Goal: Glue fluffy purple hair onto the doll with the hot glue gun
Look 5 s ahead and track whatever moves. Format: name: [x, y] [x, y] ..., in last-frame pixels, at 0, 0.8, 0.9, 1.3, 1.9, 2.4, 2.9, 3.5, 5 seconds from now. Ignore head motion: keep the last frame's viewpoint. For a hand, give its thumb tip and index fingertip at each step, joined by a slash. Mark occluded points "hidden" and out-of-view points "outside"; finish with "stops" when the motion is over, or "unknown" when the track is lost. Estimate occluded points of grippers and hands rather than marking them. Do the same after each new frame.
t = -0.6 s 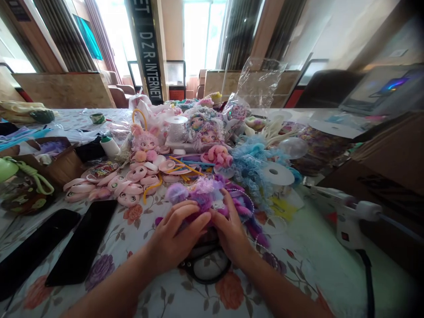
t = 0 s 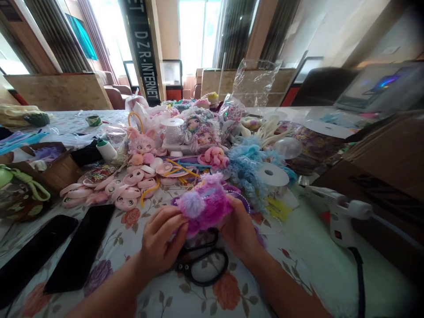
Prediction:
fluffy purple and pink doll: [204, 203] [194, 219] [192, 219] [189, 218] [197, 235] [199, 233] [196, 232] [184, 205] [189, 208]
left hand: [182, 225]/[191, 222] [201, 238]/[191, 197] [203, 239]/[191, 198] [194, 221]/[192, 211] [180, 207]/[184, 202] [192, 267]/[196, 198] [191, 250]/[195, 199] [189, 217]/[174, 187] [187, 220]/[182, 192]
right hand: [224, 191]/[210, 189] [210, 197]/[197, 202] [212, 199]/[199, 202] [188, 235]/[205, 186] [201, 235]/[195, 204] [206, 230]/[196, 204] [203, 199]/[204, 207] [199, 224]/[186, 216] [194, 230]/[185, 233]

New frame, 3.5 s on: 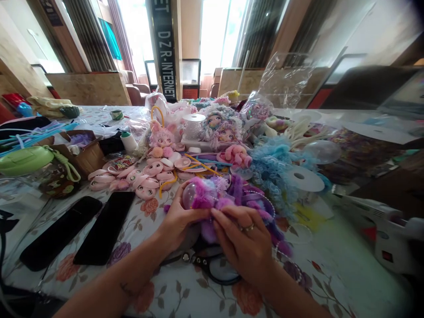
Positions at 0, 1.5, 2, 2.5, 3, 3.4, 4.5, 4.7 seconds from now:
left hand: [213, 211]/[196, 181] [212, 214]/[205, 186] [212, 217]/[203, 189] [205, 217]/[202, 188] [208, 219]/[199, 187] [208, 213]/[199, 187] [204, 209]/[196, 186] [202, 203]/[197, 186]
right hand: [223, 220]/[211, 210] [218, 226]/[210, 227] [219, 220]/[212, 206] [218, 219]/[212, 216] [217, 217]/[213, 214] [220, 218]/[212, 218] [217, 221]/[207, 215] [217, 224]/[205, 216]

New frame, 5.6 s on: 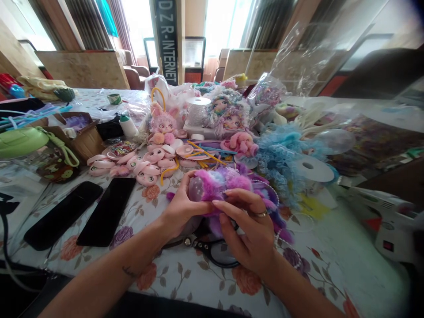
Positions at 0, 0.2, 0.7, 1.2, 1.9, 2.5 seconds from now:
fluffy purple and pink doll: [215, 190] [215, 189] [216, 194] [215, 187] [212, 187] [208, 185]
left hand: [218, 205]/[202, 174] [218, 209]/[204, 175] [216, 202]/[202, 175] [214, 201]/[204, 169] [213, 194]/[198, 168] [210, 190]/[193, 166]
right hand: [225, 213]/[215, 202] [222, 212]/[211, 201] [232, 207]/[223, 194] [215, 208]/[208, 191] [213, 210]/[212, 183] [209, 213]/[212, 182]

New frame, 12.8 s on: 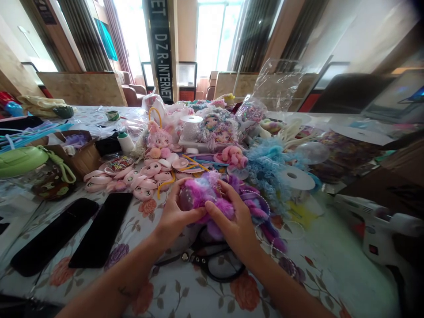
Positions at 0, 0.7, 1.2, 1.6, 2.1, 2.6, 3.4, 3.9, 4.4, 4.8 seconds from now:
left hand: [207, 206]/[193, 181] [209, 211]/[196, 183] [207, 209]/[196, 183] [207, 207]/[196, 182] [208, 212]/[199, 180] [204, 209]/[198, 181] [204, 215]/[199, 179] [204, 219]/[198, 181] stops
right hand: [208, 200]/[215, 181] [212, 202]/[214, 186] [211, 202]/[213, 187] [211, 203]/[213, 188] [211, 202]/[215, 186] [211, 203]/[214, 187] [208, 208]/[220, 184] stops

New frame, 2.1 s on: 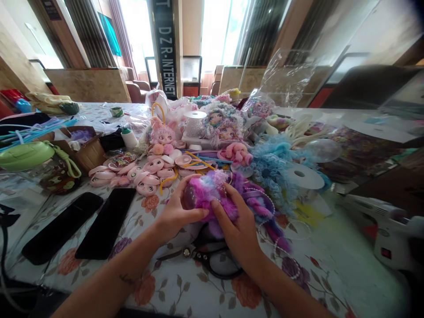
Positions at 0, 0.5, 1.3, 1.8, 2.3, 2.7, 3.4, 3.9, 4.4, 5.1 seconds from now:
left hand: [210, 209]/[201, 177] [206, 206]/[201, 177] [206, 212]/[201, 176] [206, 216]/[201, 178] [206, 217]/[200, 179] [208, 218]/[201, 180] [208, 213]/[200, 179] [209, 209]/[201, 175] [207, 207]/[199, 177] [208, 203]/[199, 177]

